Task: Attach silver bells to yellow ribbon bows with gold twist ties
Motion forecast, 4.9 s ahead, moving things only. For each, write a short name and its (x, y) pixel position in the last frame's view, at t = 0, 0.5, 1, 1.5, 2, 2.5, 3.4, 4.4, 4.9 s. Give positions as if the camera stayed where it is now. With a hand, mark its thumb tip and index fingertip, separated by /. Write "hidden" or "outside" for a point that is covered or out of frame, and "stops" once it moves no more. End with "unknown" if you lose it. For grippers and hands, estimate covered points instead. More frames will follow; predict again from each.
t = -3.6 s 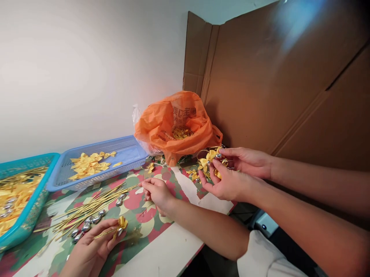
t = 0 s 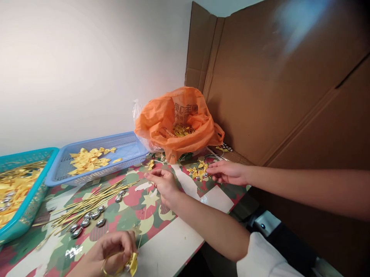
yellow ribbon bow with silver bell and gold loop: (132, 264) (132, 253) (127, 245) (130, 276) (127, 243) (113, 219) stops
left hand: (131, 251)/(126, 259) (127, 246)/(126, 255) (127, 238)/(121, 244) (131, 261)/(125, 271) (125, 238)/(120, 242) (111, 221)/(106, 220) (110, 220)/(116, 212) (113, 219)/(121, 209) (118, 218)/(124, 209)
right hand: (143, 175)/(151, 175) (137, 181)/(142, 182) (171, 189)/(173, 180) (176, 180)/(179, 177) (148, 169)/(152, 171) (145, 174)/(148, 175) (119, 216)/(121, 218) (119, 217)/(119, 221) (122, 217)/(121, 227)

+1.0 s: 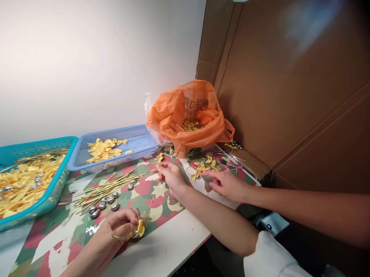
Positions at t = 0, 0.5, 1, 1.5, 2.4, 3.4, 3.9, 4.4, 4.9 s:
yellow ribbon bow with silver bell and gold loop: (139, 229) (142, 256) (139, 228) (126, 204) (127, 203) (128, 203) (129, 204) (126, 203) (129, 202)
left hand: (139, 223)/(133, 228) (143, 244)/(137, 252) (138, 222)/(133, 226) (124, 207)/(120, 205) (124, 205)/(129, 199) (126, 204)/(133, 196) (131, 204)/(136, 197) (126, 203)/(129, 197) (125, 205)/(128, 198)
right hand: (180, 181)/(182, 173) (185, 173)/(188, 170) (158, 161)/(161, 163) (156, 165)/(158, 167) (132, 202)/(133, 204) (132, 203)/(132, 207) (134, 204)/(133, 212) (134, 199)/(133, 203) (136, 203)/(137, 211)

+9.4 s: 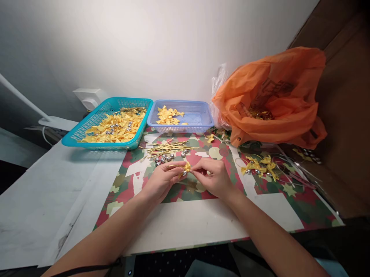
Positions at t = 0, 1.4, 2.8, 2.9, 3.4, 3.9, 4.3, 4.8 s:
left hand: (187, 169)/(185, 164) (184, 164)/(182, 161) (186, 164)/(178, 159) (185, 163)/(176, 158) (185, 162)/(177, 156) (186, 164)/(177, 156) (188, 166)/(178, 157) (186, 165)/(178, 164)
right hand: (194, 169)/(192, 176) (190, 166)/(189, 168) (190, 164)/(186, 168) (201, 163)/(197, 167) (232, 149)/(229, 149) (244, 145)/(241, 146) (259, 138)/(256, 139) (251, 142)/(251, 142)

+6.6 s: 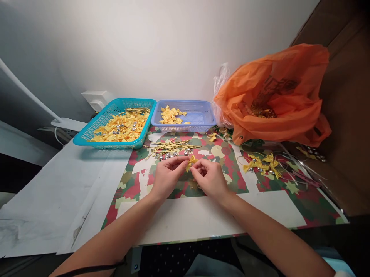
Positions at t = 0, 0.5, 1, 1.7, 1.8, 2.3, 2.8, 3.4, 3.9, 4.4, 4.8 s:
yellow ribbon bow with silver bell and gold loop: (192, 162) (192, 160) (190, 160) (192, 158) (192, 158) (193, 158) (192, 159) (194, 160) (188, 157) stops
left hand: (190, 162)/(190, 159) (190, 161)/(190, 159) (189, 159)/(188, 157) (190, 163)/(188, 163) (189, 162)/(187, 164) (189, 162)/(188, 165) (190, 162)/(187, 165) (189, 163)/(188, 167) (185, 160)/(184, 163) (184, 157)/(181, 160) (185, 156)/(180, 160)
right hand: (191, 168)/(193, 173) (191, 165)/(194, 171) (189, 165)/(192, 170) (190, 164)/(192, 170) (190, 164)/(192, 170) (191, 164)/(193, 169) (189, 165)/(192, 170) (189, 164)/(193, 170) (188, 168)/(189, 172) (196, 158)/(195, 159) (198, 156)/(200, 153)

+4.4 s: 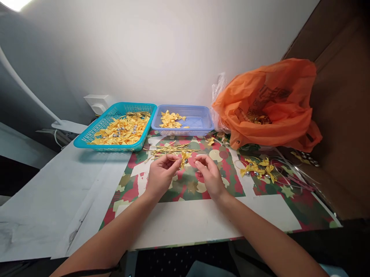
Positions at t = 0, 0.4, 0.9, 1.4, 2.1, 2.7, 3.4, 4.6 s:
yellow ribbon bow with silver bell and gold loop: (184, 158) (185, 160) (188, 165) (189, 164) (186, 165) (191, 165) stops
left hand: (183, 160)/(180, 163) (183, 160)/(179, 163) (188, 164)/(183, 167) (183, 167)/(185, 171) (186, 169)/(185, 176) (184, 168)/(186, 173) (185, 168)/(186, 171) (185, 170)/(188, 175)
right hand: (194, 161)/(193, 163) (197, 159)/(199, 157) (190, 168)/(192, 162) (201, 159)/(203, 162) (189, 167)/(190, 170) (195, 160)/(194, 154) (211, 148)/(209, 149) (201, 156)/(199, 159)

